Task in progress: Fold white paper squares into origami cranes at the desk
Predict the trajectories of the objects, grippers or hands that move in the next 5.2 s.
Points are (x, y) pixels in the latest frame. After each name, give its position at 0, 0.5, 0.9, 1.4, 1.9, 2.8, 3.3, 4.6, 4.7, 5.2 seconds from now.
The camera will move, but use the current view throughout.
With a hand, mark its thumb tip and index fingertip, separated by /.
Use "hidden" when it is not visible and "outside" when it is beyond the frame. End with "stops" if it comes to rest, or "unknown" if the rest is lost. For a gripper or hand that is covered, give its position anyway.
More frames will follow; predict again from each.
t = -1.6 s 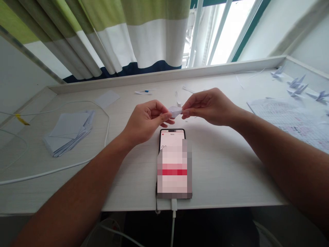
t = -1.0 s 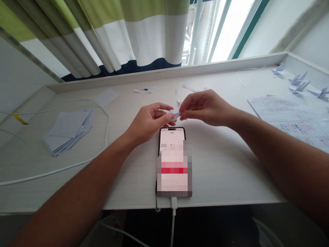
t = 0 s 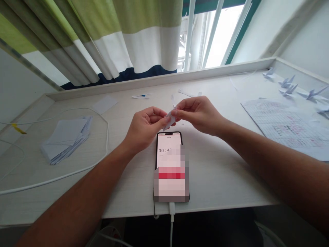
left hand: (176, 116)/(167, 118) (176, 118)/(171, 117) (178, 120)/(172, 118) (177, 119)/(170, 115) (175, 119)/(171, 114) (174, 119)/(168, 113) (175, 118)/(168, 116) (169, 112)/(167, 115) (170, 113)/(167, 116) (171, 114)/(169, 117)
right hand: (168, 114)/(173, 118) (169, 111)/(171, 116) (174, 98)/(174, 112) (172, 105)/(172, 114) (172, 109)/(170, 113) (174, 106)/(176, 107) (172, 102)/(177, 115) (163, 118)/(169, 120) (163, 120)/(168, 122) (163, 121)/(169, 126)

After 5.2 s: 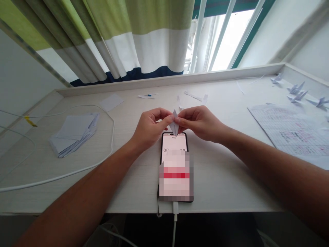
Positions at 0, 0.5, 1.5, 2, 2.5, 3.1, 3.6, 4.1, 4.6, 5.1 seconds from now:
small folded white origami paper: (175, 123) (175, 127) (175, 130) (175, 130) (172, 126) (175, 124) (174, 127) (182, 109) stops
left hand: (178, 115)/(175, 118) (179, 118)/(175, 118) (176, 115)/(172, 119) (173, 117)/(172, 122) (169, 113)/(167, 119) (169, 108)/(170, 116) (177, 111)/(168, 119) (183, 114)/(183, 125) (186, 120)/(182, 121) (182, 120)/(182, 122)
right hand: (171, 121)/(175, 127) (171, 125)/(174, 129) (172, 127)/(173, 131) (172, 128)/(175, 134) (169, 126)/(171, 128) (169, 126)/(177, 128) (169, 128)/(174, 129) (179, 108)/(182, 115) stops

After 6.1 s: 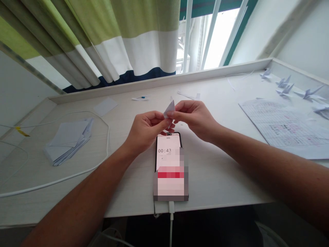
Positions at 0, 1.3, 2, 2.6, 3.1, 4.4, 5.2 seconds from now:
small folded white origami paper: (170, 110) (168, 109) (166, 107) (163, 109) (165, 115) (164, 118) (164, 115)
left hand: (176, 119)/(171, 122) (168, 120)/(169, 109) (169, 111)/(170, 107) (165, 107)/(167, 111) (169, 111)/(170, 116) (172, 116)/(171, 118) (167, 112)/(170, 115)
right hand: (166, 112)/(173, 116) (168, 105)/(172, 113) (167, 113)/(162, 105) (165, 120)/(170, 122) (166, 117)/(161, 111) (168, 118)/(164, 116) (169, 119)/(165, 122)

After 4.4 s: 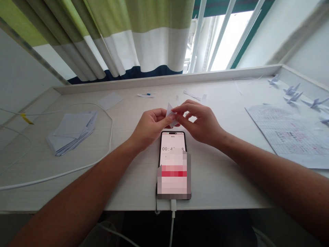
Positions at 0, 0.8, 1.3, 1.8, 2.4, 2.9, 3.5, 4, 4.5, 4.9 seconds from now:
left hand: (181, 115)/(178, 117) (175, 110)/(178, 114) (182, 114)/(175, 115) (178, 113)/(174, 112) (178, 109)/(175, 115) (179, 112)/(175, 118) (176, 110)/(175, 119) (180, 110)/(176, 119) (181, 113)/(175, 119) (171, 103)/(174, 117)
right hand: (175, 116)/(171, 114) (177, 117)/(173, 120) (172, 113)/(177, 115) (172, 113)/(176, 116) (172, 113)/(176, 117) stops

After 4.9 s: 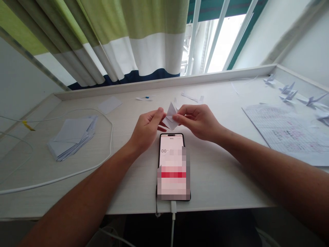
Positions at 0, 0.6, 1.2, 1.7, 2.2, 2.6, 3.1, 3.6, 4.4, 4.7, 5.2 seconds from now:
left hand: (168, 106)/(172, 120) (176, 113)/(172, 120) (175, 114)/(173, 116) (172, 115)/(171, 119) (175, 118)/(174, 116) (175, 118)/(173, 119) (175, 118)/(175, 116) (172, 111)/(170, 114) (174, 115)/(175, 110) (173, 115)/(173, 110) (175, 115)/(171, 111)
right hand: (170, 117)/(175, 122) (172, 118)/(175, 123) (172, 115)/(176, 120) (170, 118)/(175, 122) (170, 117)/(174, 120) (170, 115)/(174, 122) (173, 113)/(177, 118) (172, 122)/(166, 120) (174, 120)/(172, 120) (174, 116)/(174, 117) (171, 119)/(170, 118)

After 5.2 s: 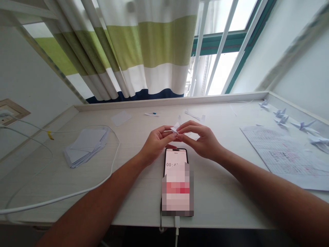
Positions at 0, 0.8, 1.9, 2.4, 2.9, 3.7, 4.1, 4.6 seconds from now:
left hand: (180, 133)/(176, 129) (177, 132)/(176, 130) (182, 133)/(179, 126) (173, 126)/(177, 127) (183, 136)/(185, 130) (178, 133)/(180, 134) (177, 132)/(178, 133) (175, 130)/(174, 131)
right hand: (177, 137)/(176, 135) (177, 139)/(174, 137) (180, 135)/(178, 135) (178, 136)/(174, 135) (179, 133)/(175, 127) (176, 133)/(179, 138) (176, 133)/(177, 133) (174, 135)/(175, 132)

